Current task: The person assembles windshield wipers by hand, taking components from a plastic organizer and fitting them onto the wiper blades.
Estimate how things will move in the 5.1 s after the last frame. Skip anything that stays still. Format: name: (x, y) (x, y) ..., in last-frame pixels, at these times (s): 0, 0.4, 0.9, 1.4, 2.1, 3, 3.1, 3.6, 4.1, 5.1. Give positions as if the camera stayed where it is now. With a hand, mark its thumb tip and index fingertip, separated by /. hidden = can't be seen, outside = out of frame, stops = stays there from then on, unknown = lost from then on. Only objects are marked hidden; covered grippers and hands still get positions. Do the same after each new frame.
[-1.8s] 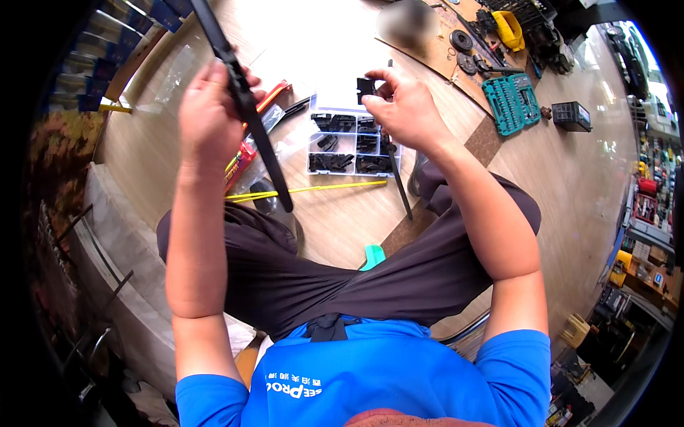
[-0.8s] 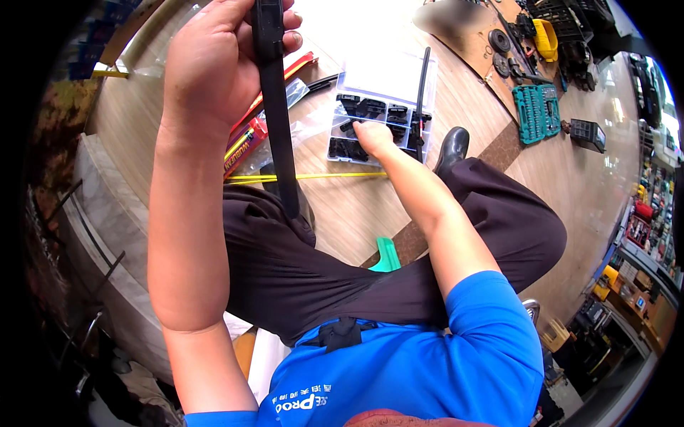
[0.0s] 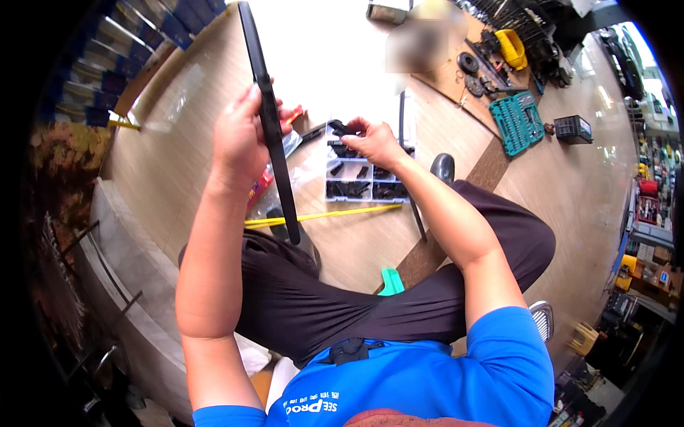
black wiper blade: (268, 112) (331, 128) (331, 140) (338, 145) (340, 147) (349, 152) (350, 155) (347, 159) (338, 156) (335, 160)
black rounded connector cover: (341, 128) (370, 130) (359, 143) (365, 137) (352, 141) (348, 148) (349, 154) (346, 157) (337, 153) hidden
left hand: (255, 87)/(274, 85) (333, 114)/(342, 110) (339, 128)/(344, 120) (325, 124)/(343, 119) (325, 128)/(341, 120) (367, 156)/(365, 135) (373, 163)/(369, 137) (370, 158)/(364, 151) (311, 128)/(348, 154) (343, 146)/(350, 152)
right hand: (345, 139)/(347, 130) (386, 143)/(388, 126) (371, 160)/(368, 134) (370, 149)/(369, 139) (354, 157)/(356, 145) (348, 177)/(348, 124) (348, 180)/(338, 135) (340, 178)/(329, 158) (332, 171)/(333, 138) (328, 174)/(330, 158)

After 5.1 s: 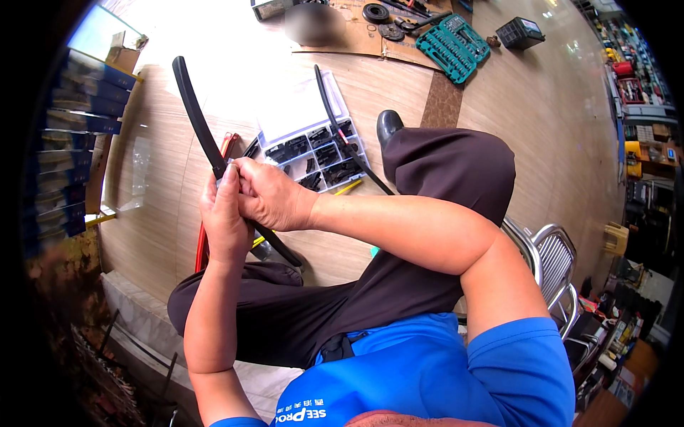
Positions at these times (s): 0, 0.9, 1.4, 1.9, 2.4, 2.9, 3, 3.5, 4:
black wiper blade: (229, 184) (238, 176) (244, 169) (217, 165) (150, 168) (143, 176) (145, 172) (156, 160) hidden
black rounded connector cover: hidden (238, 174) (251, 167) (217, 160) (148, 160) (139, 171) (142, 168) (155, 153) hidden
small black adapter clip: hidden hidden hidden hidden hidden hidden (289, 171) (298, 160) (297, 160)
left hand: (226, 169)/(240, 169) (213, 163)/(232, 155) (226, 158)/(241, 151) (192, 150)/(211, 145) (120, 161)/(139, 142) (118, 171)/(138, 151) (119, 167)/(139, 149) (130, 152)/(149, 135) unknown
right hand: (224, 201)/(231, 181) (248, 193)/(260, 174) (247, 179)/(259, 170) (239, 153)/(250, 157) (303, 176)/(297, 174) (293, 177)/(297, 176) (292, 176)/(296, 171) (303, 161)/(298, 161) (299, 165)/(290, 158)

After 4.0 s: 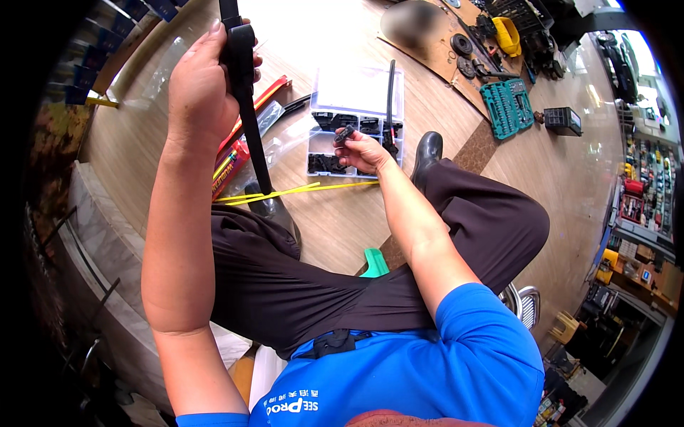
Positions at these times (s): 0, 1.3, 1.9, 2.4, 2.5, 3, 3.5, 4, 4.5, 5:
black wiper blade: hidden (246, 55) (236, 67) (242, 66) stops
black rounded connector cover: hidden (248, 47) (235, 61) (242, 60) (243, 62) (245, 60) hidden hidden hidden hidden
right hand: (345, 141)/(338, 131) (361, 138)/(360, 135) (338, 146)/(339, 150) (341, 141)/(342, 146) (343, 142)/(343, 145) (335, 143)/(343, 142) (342, 139)/(345, 138) (343, 138)/(339, 134) (345, 136)/(346, 135) (341, 140)/(344, 138)

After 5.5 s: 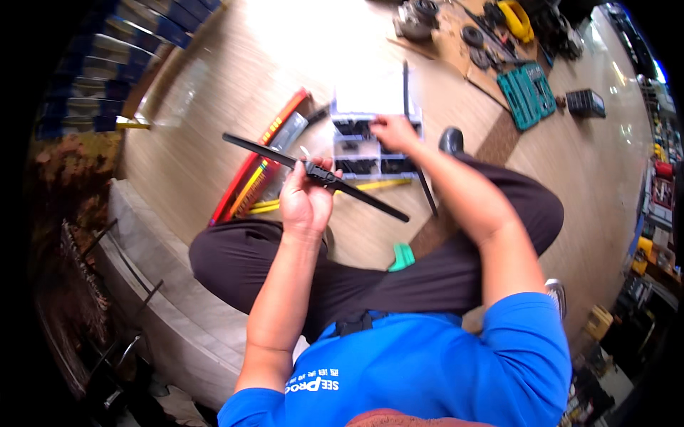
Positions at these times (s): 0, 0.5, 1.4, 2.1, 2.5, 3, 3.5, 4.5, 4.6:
black wiper blade: (318, 174) (359, 195) (356, 188) (357, 188) (355, 187) (355, 186) (360, 188) stops
black rounded connector cover: (373, 126) (393, 147) hidden hidden hidden hidden hidden (385, 179) (385, 179)
left hand: (295, 163)/(305, 160) (344, 182)/(351, 177) (344, 180)/(350, 178) (345, 182)/(351, 178) (343, 181)/(352, 178) (343, 181)/(353, 177) (341, 180)/(352, 175) stops
right hand: (373, 130)/(371, 128) (401, 143)/(396, 135) (406, 206)/(370, 190) (402, 202)/(370, 191) (401, 200)/(370, 189) (396, 197)/(367, 188) (400, 184)/(376, 173) (393, 178)/(381, 169) (393, 177)/(381, 169)

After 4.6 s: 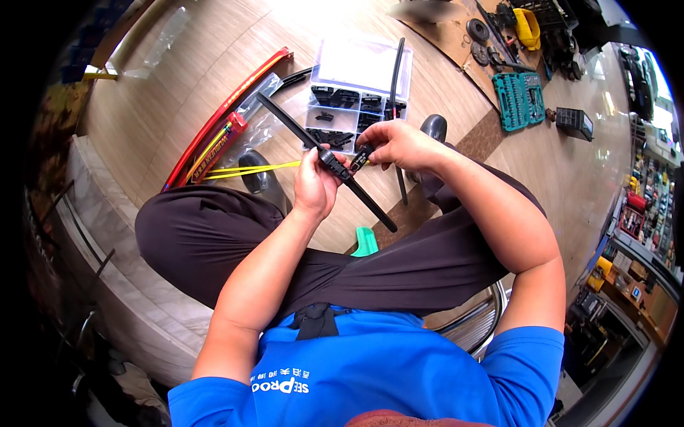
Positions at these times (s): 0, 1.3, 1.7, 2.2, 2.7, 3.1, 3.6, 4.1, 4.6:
black wiper blade: (333, 164) (334, 161) (337, 227) (336, 240) (300, 217) (248, 123) (240, 146) (250, 131) (257, 128)
black rounded connector cover: (360, 159) (346, 160) (350, 233) (351, 245) (374, 227) (369, 113) hidden hidden hidden
small black adapter clip: hidden hidden hidden hidden hidden (259, 106) (252, 130) (259, 114) (278, 95)
left hand: (312, 148)/(328, 145) (332, 140)/(332, 143) (362, 264)/(357, 219) (368, 267)/(353, 230) (323, 226)/(316, 197) (235, 98)/(258, 85) (219, 111)/(257, 95) (221, 101)/(257, 84) (207, 104)/(262, 81)
right hand: (370, 159)/(358, 147) (342, 186)/(350, 177) (353, 252)/(355, 226) (348, 264)/(359, 238) (367, 251)/(378, 233) (370, 128)/(377, 122) (342, 120)/(348, 113) (284, 98)/(274, 83) (281, 106)/(273, 82)

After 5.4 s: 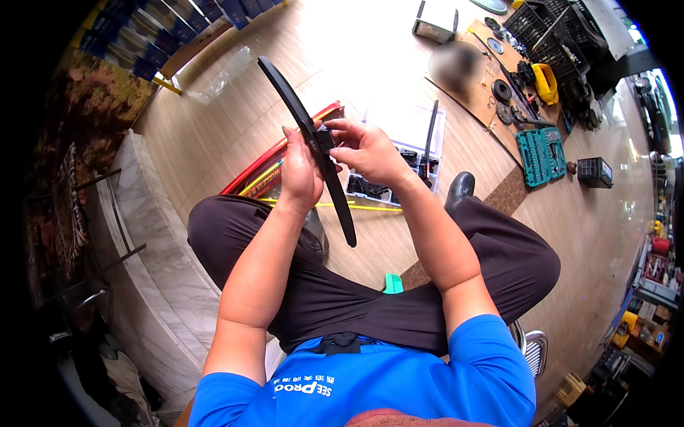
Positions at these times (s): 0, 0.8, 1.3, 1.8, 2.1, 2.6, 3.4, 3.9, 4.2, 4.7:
left hand: (283, 128)/(324, 122) (289, 129)/(330, 123) (311, 134)/(334, 122) (282, 129)/(328, 123) (280, 131)/(323, 123) (280, 132)/(321, 123) (340, 151)/(325, 129) (315, 134)/(335, 132) (304, 130)/(334, 131) (304, 132)/(327, 126)
right hand: (331, 153)/(321, 127) (328, 154)/(321, 126) (339, 151)/(325, 126) (336, 149)/(330, 127) (335, 149)/(329, 125) (333, 153)/(323, 127) (329, 154)/(324, 143) (336, 149)/(327, 143) (337, 143)/(330, 134) (336, 140)/(329, 127)

